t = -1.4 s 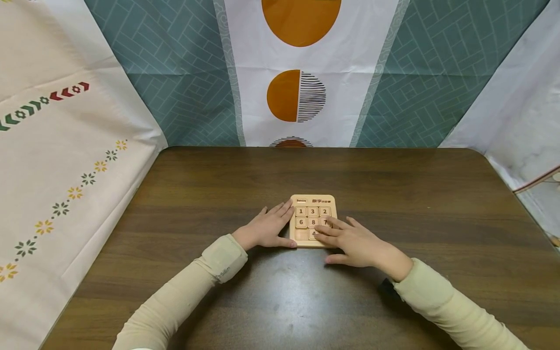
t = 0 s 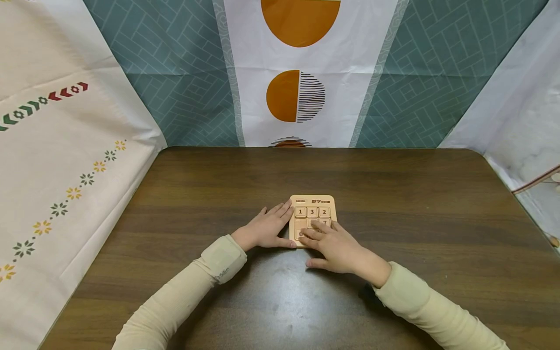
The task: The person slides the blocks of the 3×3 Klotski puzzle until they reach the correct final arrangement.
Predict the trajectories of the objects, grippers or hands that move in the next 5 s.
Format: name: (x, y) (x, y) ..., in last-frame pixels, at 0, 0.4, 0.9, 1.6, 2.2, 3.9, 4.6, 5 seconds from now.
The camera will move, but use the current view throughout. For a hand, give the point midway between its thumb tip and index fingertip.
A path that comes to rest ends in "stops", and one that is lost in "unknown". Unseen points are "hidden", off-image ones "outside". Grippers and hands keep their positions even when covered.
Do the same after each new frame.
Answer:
wooden number 8 tile: hidden (312, 223) (302, 223) stops
right hand: (300, 252) (310, 239) (300, 240) (306, 232) unknown

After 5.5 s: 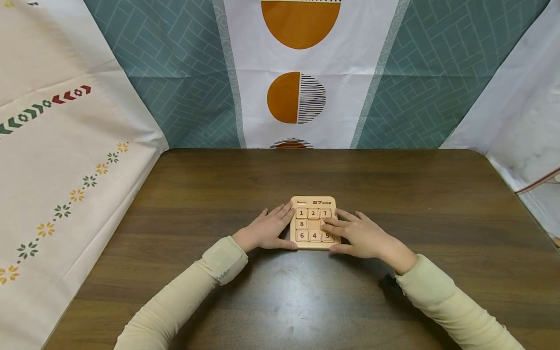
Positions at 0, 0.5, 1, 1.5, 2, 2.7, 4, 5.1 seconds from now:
wooden number 8 tile: (302, 224) (302, 224) (301, 224) (308, 224) (314, 224) hidden hidden (313, 213)
wooden number 2 tile: (313, 213) (313, 213) (313, 213) (313, 213) (313, 213) (313, 213) (303, 213) (302, 213)
right hand: (321, 238) (302, 240) (313, 239) (305, 240) (309, 235) (298, 240) (300, 226) (313, 227)

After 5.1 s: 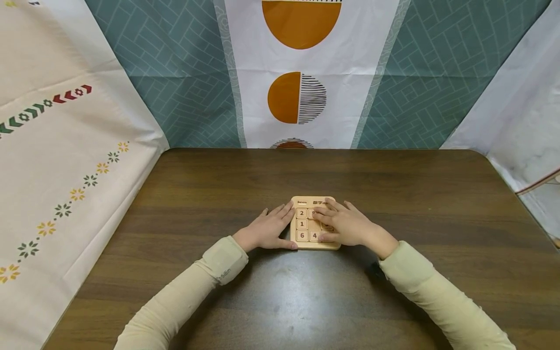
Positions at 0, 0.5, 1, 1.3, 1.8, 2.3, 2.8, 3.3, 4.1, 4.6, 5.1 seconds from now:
wooden number 8 tile: (313, 213) (314, 213) (314, 213) (314, 213) (314, 213) (313, 213) (324, 213) stops
wooden number 3 tile: hidden (326, 223) (315, 224) (314, 224) (314, 224) (314, 224) (314, 224) (314, 220) (313, 213) stops
wooden number 7 tile: (325, 213) (325, 213) (325, 213) (325, 213) (326, 224) hidden hidden hidden hidden (327, 224) (315, 224)
right hand: (314, 227) (323, 237) (314, 236) (322, 227) (324, 239) (312, 228) (320, 228) unknown

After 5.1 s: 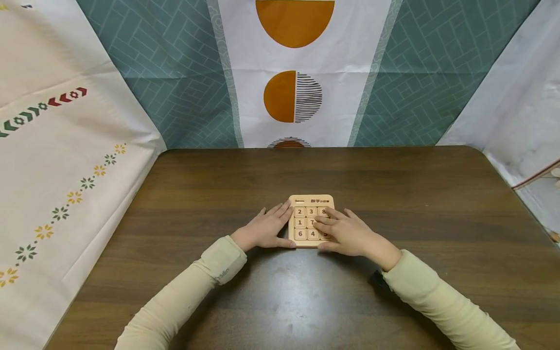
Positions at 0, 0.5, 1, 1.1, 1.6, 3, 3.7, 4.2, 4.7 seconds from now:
wooden number 2 tile: (299, 212) (299, 212) (299, 212) (299, 212) (299, 212) (299, 212) (306, 212) (311, 211) (312, 211)

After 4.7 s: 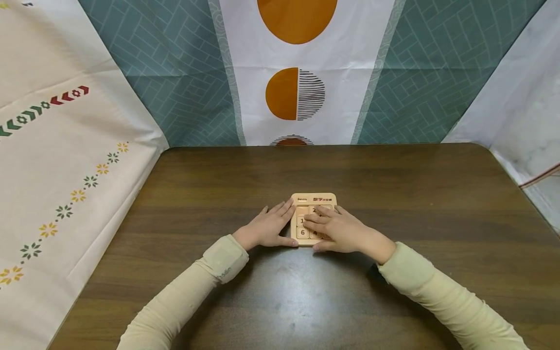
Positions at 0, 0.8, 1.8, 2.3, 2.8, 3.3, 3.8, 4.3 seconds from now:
wooden number 7 tile: (314, 221) (314, 221) (314, 221) (314, 221) (304, 221) stops
right hand: (305, 236) (303, 227) (317, 238) (316, 241) (305, 240) (305, 240) (315, 249) (313, 239)

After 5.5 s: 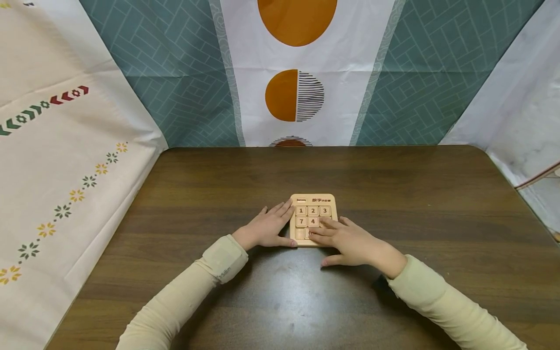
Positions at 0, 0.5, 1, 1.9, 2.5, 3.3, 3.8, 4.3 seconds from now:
wooden number 7 tile: (301, 222) (301, 222) (301, 221) (303, 232) stops
wooden number 4 tile: (313, 221) (313, 221) hidden hidden (314, 221) (301, 222) stops
right hand: (312, 250) (312, 244) (300, 237) (304, 246) (315, 239) (305, 239) (326, 238) (326, 239)

